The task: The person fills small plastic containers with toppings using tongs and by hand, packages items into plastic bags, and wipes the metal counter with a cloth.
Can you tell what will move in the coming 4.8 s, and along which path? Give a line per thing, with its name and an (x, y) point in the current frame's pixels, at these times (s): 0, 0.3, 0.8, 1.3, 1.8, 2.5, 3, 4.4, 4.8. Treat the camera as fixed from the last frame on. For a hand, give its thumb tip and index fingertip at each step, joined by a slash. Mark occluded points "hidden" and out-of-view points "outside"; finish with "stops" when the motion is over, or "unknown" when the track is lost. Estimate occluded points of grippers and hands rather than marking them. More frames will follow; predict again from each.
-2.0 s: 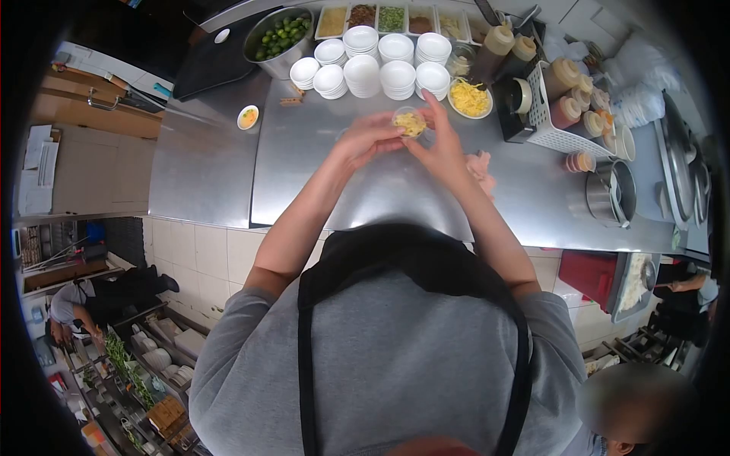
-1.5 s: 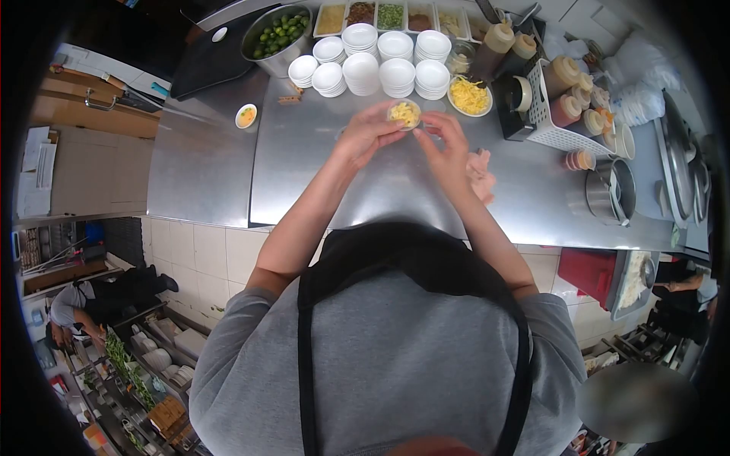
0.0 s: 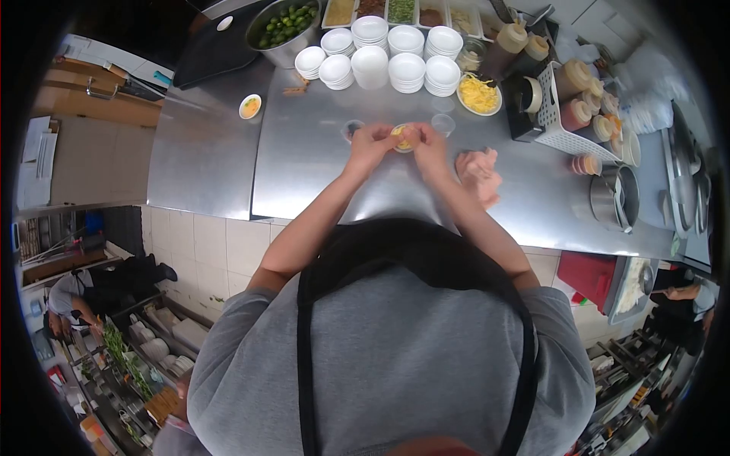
small clear cup of yellow topping: (403, 138) (358, 128) hidden hidden hidden (392, 152) (380, 129) hidden hidden
clear plastic bag: hidden hidden hidden hidden (659, 66) (371, 104) (285, 147) (305, 143) (315, 180)
left hand: (398, 136)/(398, 128) (357, 125)/(354, 121) (379, 144)/(386, 117) (396, 139)/(406, 114) (413, 139)/(426, 107) (322, 122)/(340, 102) (257, 166)/(261, 147) (361, 189)/(354, 151) (292, 193)/(265, 169)
right hand: (404, 129)/(405, 125) (398, 133)/(399, 128) (575, 87)/(571, 82) (667, 108)/(671, 106) unknown

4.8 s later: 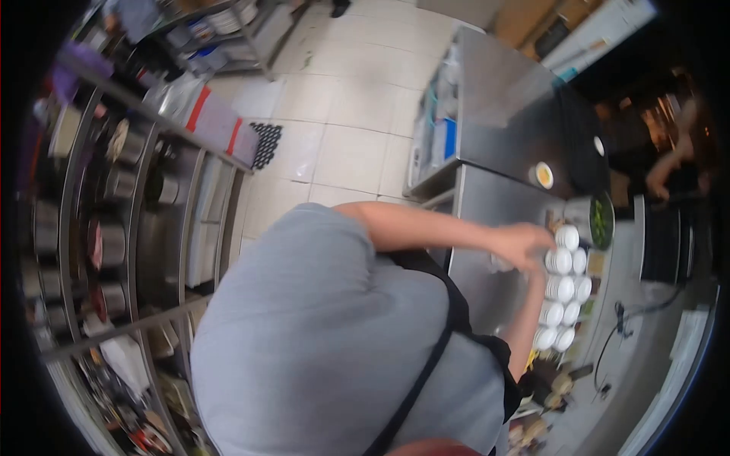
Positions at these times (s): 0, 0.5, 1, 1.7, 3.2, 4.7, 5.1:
clear plastic bag: (510, 259) (521, 254) (509, 266) (527, 277) (510, 303) (532, 325) (535, 336)
left hand: (533, 267)/(552, 248) (512, 272)/(536, 236) (500, 285)/(510, 279) (512, 285)/(521, 282) (530, 315)/(534, 311) (559, 334)/(565, 332) (559, 354)/(557, 356)
right hand: (518, 246)/(525, 236) (524, 273)/(531, 266) (533, 285)/(536, 283) (535, 305)/(544, 296) (520, 323)/(515, 323) (564, 346)/(566, 345) (581, 358)/(581, 358)

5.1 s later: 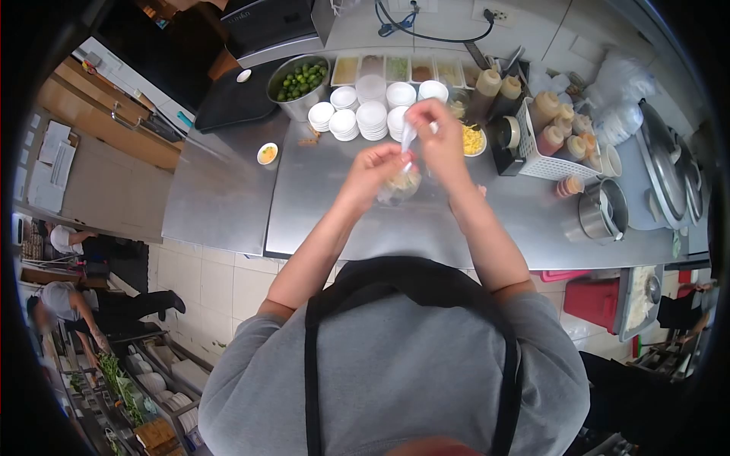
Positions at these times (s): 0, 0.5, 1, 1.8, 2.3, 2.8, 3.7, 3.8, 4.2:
small clear cup of yellow topping: (400, 181) (359, 168) (346, 152) stops
clear plastic bag: (400, 176) (357, 163) (345, 151) stops
empty clear plastic cup: hidden (433, 170) (413, 164) hidden hidden hidden hidden hidden hidden
pink cloth: (481, 192) (481, 192) (481, 192) (481, 192) (481, 192) (470, 197) (358, 196) (313, 220) (401, 220)
left hand: (406, 154)/(411, 152) (357, 153)/(355, 149) (403, 164)/(403, 151) (359, 145)/(361, 146) (357, 159)/(360, 160) (356, 168)/(360, 170) (210, 272)/(214, 269) (219, 257)/(224, 254) (299, 187)/(305, 186)
right hand: (410, 115)/(411, 112) (436, 172)/(435, 165) (420, 150)/(416, 147) (541, 59)/(540, 49) (535, 47)/(534, 38) (471, 207)/(470, 189) (343, 211)/(342, 199) (305, 235)/(303, 229) (391, 233)/(393, 215)

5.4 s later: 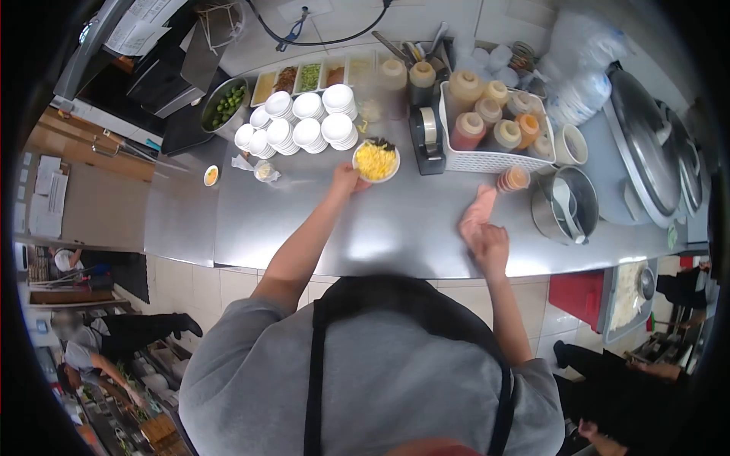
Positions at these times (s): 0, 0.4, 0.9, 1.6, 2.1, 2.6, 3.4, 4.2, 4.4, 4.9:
pink cloth: (478, 214) (467, 203) (467, 203) (385, 169) (399, 128) (502, 231) (550, 264) (604, 268) (563, 276) (498, 248)
white bowl of yellow shreds: (375, 161) (344, 189) (343, 189) (322, 197) (322, 197) (375, 156) (385, 138) stops
left hand: (359, 169)/(357, 164) (326, 200)/(327, 199) (323, 195)/(326, 194) (305, 205)/(306, 201) (306, 205)/(306, 202) (362, 166)/(363, 164) (365, 157)/(367, 157) (361, 156)/(364, 156) (363, 155)/(366, 155) (328, 198)/(332, 199)
right hand: (478, 236)/(481, 224) (367, 136)/(365, 127) (355, 157)/(354, 151) (379, 188)/(373, 174) (387, 130)/(390, 122) (491, 233)/(503, 218) (541, 270)/(552, 261) (611, 259)/(609, 261) (577, 264)/(571, 269) (500, 236)/(516, 228)

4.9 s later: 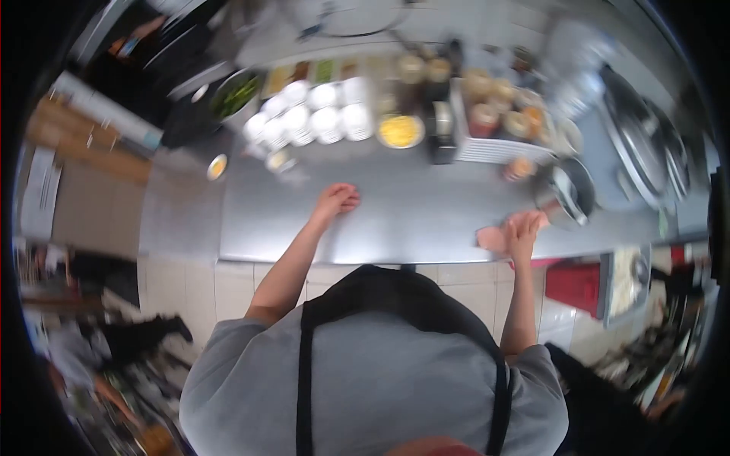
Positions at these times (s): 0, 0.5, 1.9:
pink cloth: (508, 233) (263, 208) (533, 263)
left hand: (348, 185)/(351, 186) (239, 294)/(245, 292) (257, 196)/(260, 193)
right hand: (510, 220)/(524, 213) (256, 229)/(255, 202) (546, 243)/(550, 244)

